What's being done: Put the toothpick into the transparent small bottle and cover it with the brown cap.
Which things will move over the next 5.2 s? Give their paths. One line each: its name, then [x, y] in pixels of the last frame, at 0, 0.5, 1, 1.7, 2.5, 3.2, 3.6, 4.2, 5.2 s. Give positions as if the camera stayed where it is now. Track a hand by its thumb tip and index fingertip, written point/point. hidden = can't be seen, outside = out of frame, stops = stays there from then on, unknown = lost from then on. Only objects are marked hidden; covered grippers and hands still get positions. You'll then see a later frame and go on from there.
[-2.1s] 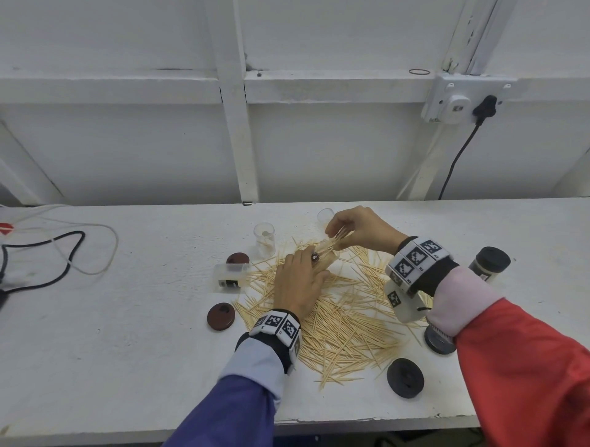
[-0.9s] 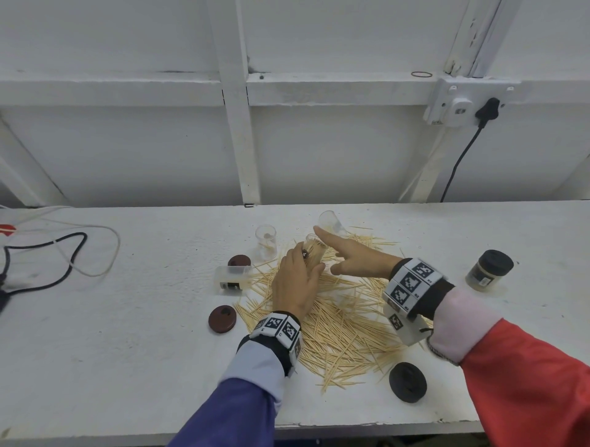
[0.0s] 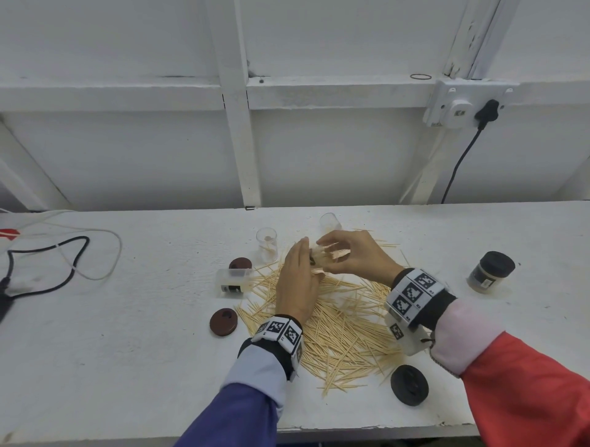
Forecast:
clear toothpick bottle: [321, 258] [323, 262] [327, 273] [325, 276] [325, 276] [325, 278] [324, 278] [326, 276] [330, 273]
small bunch of toothpicks: hidden hidden hidden hidden [358, 290] [356, 284] [359, 274] [354, 270] [341, 260]
left hand: [321, 271]/[304, 237] [313, 272]/[313, 244] [320, 280]/[323, 250] [325, 281]/[320, 257] [329, 284]/[321, 259] [329, 284]/[320, 261] [326, 284]/[319, 261] [331, 283]/[320, 258] [338, 281]/[323, 255]
right hand: [324, 267]/[319, 244] [325, 270]/[321, 246] [335, 279]/[326, 255] [375, 304]/[368, 279] [371, 300]/[359, 280] [369, 282]/[376, 290] [369, 275]/[378, 283] [358, 268]/[368, 276] [344, 260]/[347, 262]

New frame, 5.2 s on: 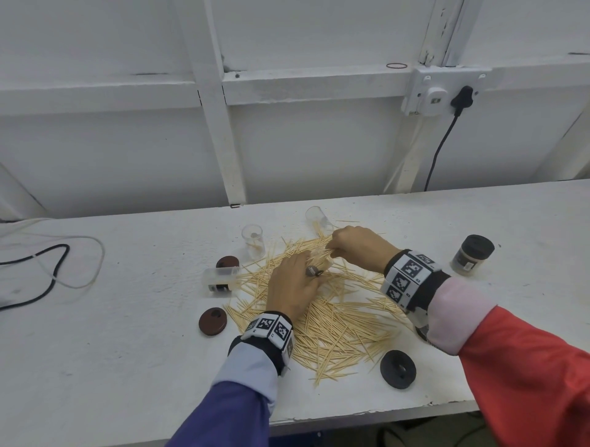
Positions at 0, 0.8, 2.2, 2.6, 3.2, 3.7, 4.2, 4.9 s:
clear toothpick bottle: [317, 265] [315, 264] [304, 249] [322, 251] [397, 247] [423, 255] [393, 255] [378, 260]
left hand: [325, 273]/[309, 248] [322, 273]/[308, 250] [317, 258]/[301, 257] [322, 267]/[302, 238] [312, 274]/[314, 252] [346, 307]/[349, 290] [366, 332]/[361, 297] [370, 318]/[360, 307]
right hand: [330, 252]/[333, 254] [335, 257]/[316, 238] [305, 253]/[308, 213] [318, 257]/[320, 230] [389, 257]/[393, 233] [410, 265]/[414, 241] [383, 268]/[383, 239] [369, 272]/[368, 242]

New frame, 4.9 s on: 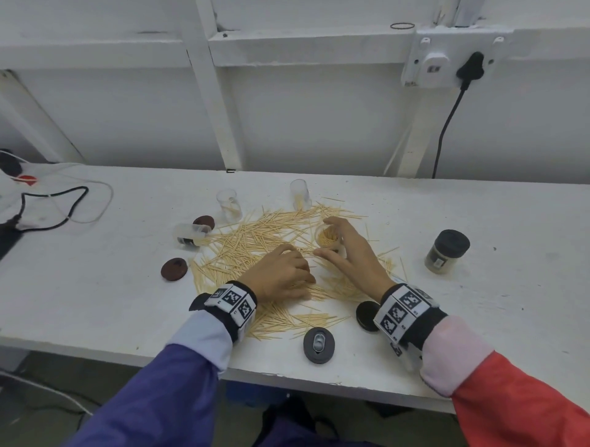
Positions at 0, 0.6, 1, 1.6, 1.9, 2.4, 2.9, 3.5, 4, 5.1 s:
clear toothpick bottle: [328, 239] [333, 237] [340, 231] [329, 241] [326, 245] [331, 242] [332, 243] [336, 240] [334, 240] [330, 243]
small bunch of toothpicks: [312, 290] [314, 281] [305, 246] [301, 202] [308, 215] [324, 222] [331, 229] [333, 231] [334, 232] [329, 236]
left hand: [312, 294]/[311, 283] [312, 285]/[312, 280] [303, 252]/[304, 253] [312, 200]/[313, 211] [308, 193]/[316, 211] [322, 197]/[335, 211] [328, 202]/[354, 204] [336, 214]/[345, 231] [335, 209]/[350, 220] [335, 217]/[344, 215]
right hand: [315, 248]/[324, 219] [320, 246]/[331, 216] [326, 237]/[340, 216] [316, 249]/[326, 226] [312, 254]/[322, 232] [314, 251]/[323, 232] [315, 250]/[325, 235] [318, 244]/[327, 226] [314, 245]/[328, 208] [312, 252]/[322, 232]

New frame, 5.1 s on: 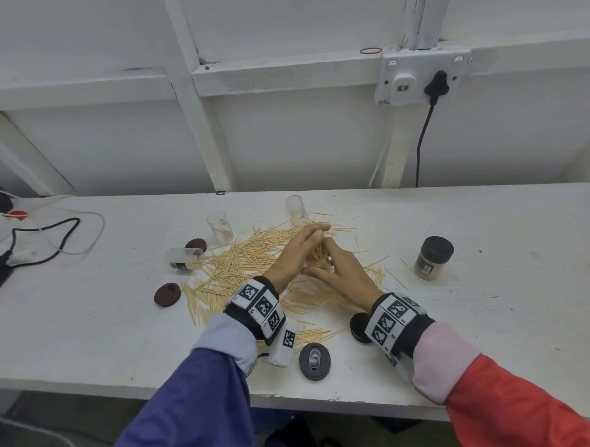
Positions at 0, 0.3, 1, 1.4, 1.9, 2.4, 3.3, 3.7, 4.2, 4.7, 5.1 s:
clear toothpick bottle: [319, 257] [317, 254] [316, 255] [319, 252] [308, 244] [292, 242] [279, 246] [276, 248] [276, 252] [285, 249] [263, 247]
left hand: [321, 232]/[331, 229] [303, 217]/[329, 228] [315, 228]/[326, 233] [325, 235]/[331, 235] [298, 213]/[318, 224] [289, 217]/[306, 231] [283, 229]/[293, 233] [282, 239]/[289, 235] [282, 238]/[289, 237] [267, 256]/[277, 234] [270, 265]/[272, 236]
right hand: [302, 267]/[311, 248] [303, 264]/[313, 242] [301, 265]/[307, 239] [305, 261]/[311, 229] [296, 257]/[304, 235] [278, 252]/[287, 231] [266, 256]/[272, 231] [264, 259]/[270, 237] [263, 264]/[268, 240] [272, 256]/[283, 237] [271, 249]/[274, 241]

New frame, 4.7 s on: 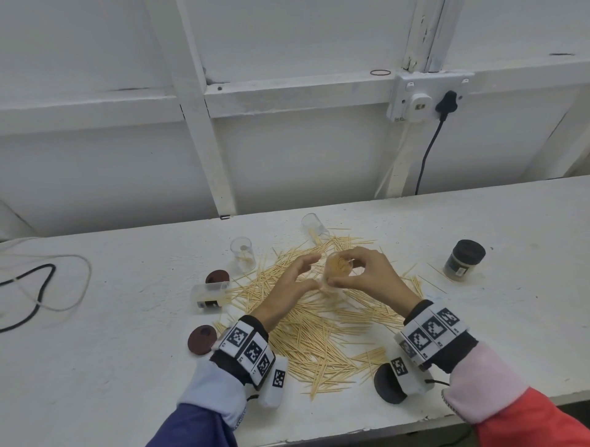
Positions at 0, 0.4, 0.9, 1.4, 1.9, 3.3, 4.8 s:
clear toothpick bottle: [336, 270] [310, 272] [314, 273] [312, 277] [314, 278] [309, 265] [311, 267]
few toothpicks: hidden hidden [332, 309] [335, 309] [332, 254] [309, 258] [311, 262]
left hand: [324, 281]/[323, 255] [321, 290]/[317, 258] [308, 286]/[323, 259] [323, 294]/[315, 265] [335, 290]/[320, 266] [328, 270]/[309, 250] [329, 271]/[313, 254]
right hand: [327, 280]/[329, 258] [325, 273]/[321, 264] [351, 301]/[351, 308] [351, 305]/[348, 308] [331, 251]/[332, 248] [311, 245]/[304, 240] [310, 257]/[305, 246]

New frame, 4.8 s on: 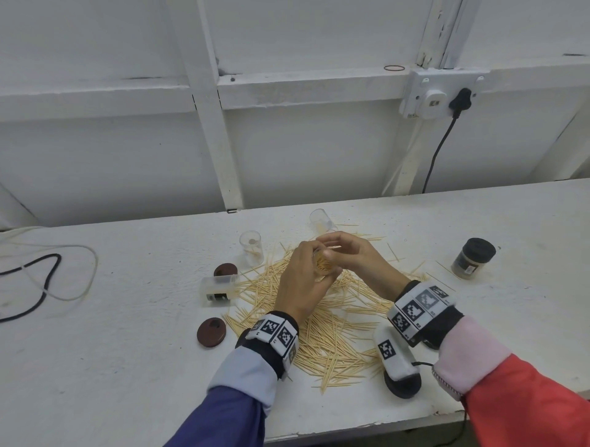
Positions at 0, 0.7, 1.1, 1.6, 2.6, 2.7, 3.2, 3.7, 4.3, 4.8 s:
clear toothpick bottle: [323, 261] [315, 257] [316, 259] [312, 258] [316, 264] [317, 263] [318, 263] [317, 262] [316, 261] [311, 256]
small bunch of toothpicks: hidden hidden [336, 283] [342, 273] [321, 252] [321, 250] [323, 252] [324, 250] [322, 249] [316, 239]
left hand: [341, 266]/[325, 248] [330, 260]/[313, 242] [331, 263]/[317, 245] [324, 262]/[309, 245] [333, 270]/[308, 248] [333, 269]/[308, 247] [335, 267]/[310, 246] [334, 263]/[308, 243] [332, 262]/[309, 243] [329, 256]/[306, 239]
right hand: [322, 251]/[317, 240] [341, 249]/[335, 244] [338, 289]/[337, 276] [345, 276]/[348, 277] [331, 250]/[321, 253] [329, 250]/[318, 244] [329, 253]/[325, 251] [335, 244]/[329, 243] [329, 245]/[324, 248] [317, 238]/[313, 213]

